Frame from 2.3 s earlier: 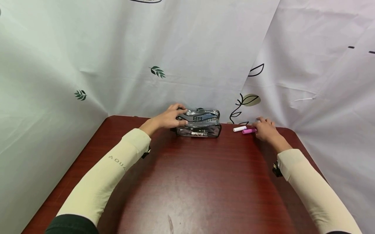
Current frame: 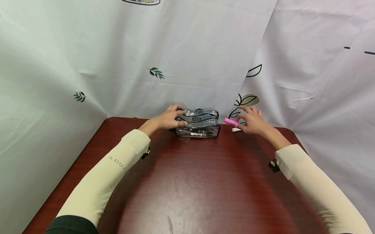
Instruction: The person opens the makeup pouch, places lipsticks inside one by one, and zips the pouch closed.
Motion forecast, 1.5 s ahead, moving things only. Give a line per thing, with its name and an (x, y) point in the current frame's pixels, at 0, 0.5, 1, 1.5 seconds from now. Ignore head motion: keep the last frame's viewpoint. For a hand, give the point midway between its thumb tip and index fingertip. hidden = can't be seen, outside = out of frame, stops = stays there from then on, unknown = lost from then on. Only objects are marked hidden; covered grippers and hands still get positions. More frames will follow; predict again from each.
bright pink lipstick: (232, 122) (224, 118) (216, 116) (213, 115)
right hand: (235, 124) (228, 121) (220, 119) (217, 118)

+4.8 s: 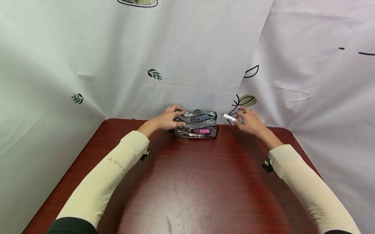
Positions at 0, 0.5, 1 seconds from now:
white lipstick tube: (230, 118) (223, 116) (218, 115)
right hand: (233, 121) (226, 118) (223, 117)

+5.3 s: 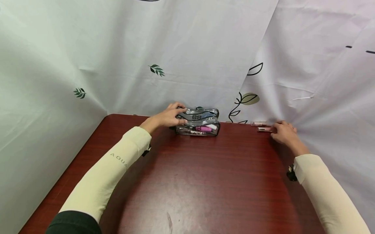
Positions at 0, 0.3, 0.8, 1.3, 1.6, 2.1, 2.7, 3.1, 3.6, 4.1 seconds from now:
rose lip gloss with silver cap: (265, 129) (265, 129) (265, 129) (264, 129) (264, 129) (261, 127) (253, 121) (244, 117) (230, 114) (222, 112)
right hand: (272, 132) (275, 133) (272, 129) (272, 132) (271, 133) (268, 129) (258, 123) (248, 119) (235, 117) (227, 116)

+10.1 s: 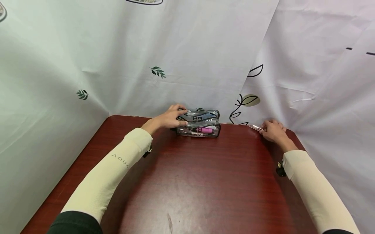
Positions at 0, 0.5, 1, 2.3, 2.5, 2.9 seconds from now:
pale pink lip gloss: (258, 129) (253, 125) (245, 121) (219, 114) (217, 114) (215, 114)
right hand: (263, 130) (255, 127) (246, 123) (223, 116) (220, 116) (218, 115)

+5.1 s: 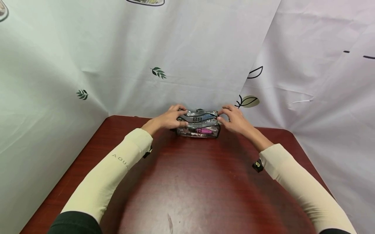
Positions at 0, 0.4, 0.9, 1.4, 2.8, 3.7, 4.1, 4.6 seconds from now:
left hand: (185, 116) (189, 116) (200, 120) (206, 120) (193, 120) (194, 121) (197, 118) (199, 120)
right hand: (217, 117) (219, 122) (218, 127) (219, 130) (218, 114) (205, 113) (203, 115) (203, 116)

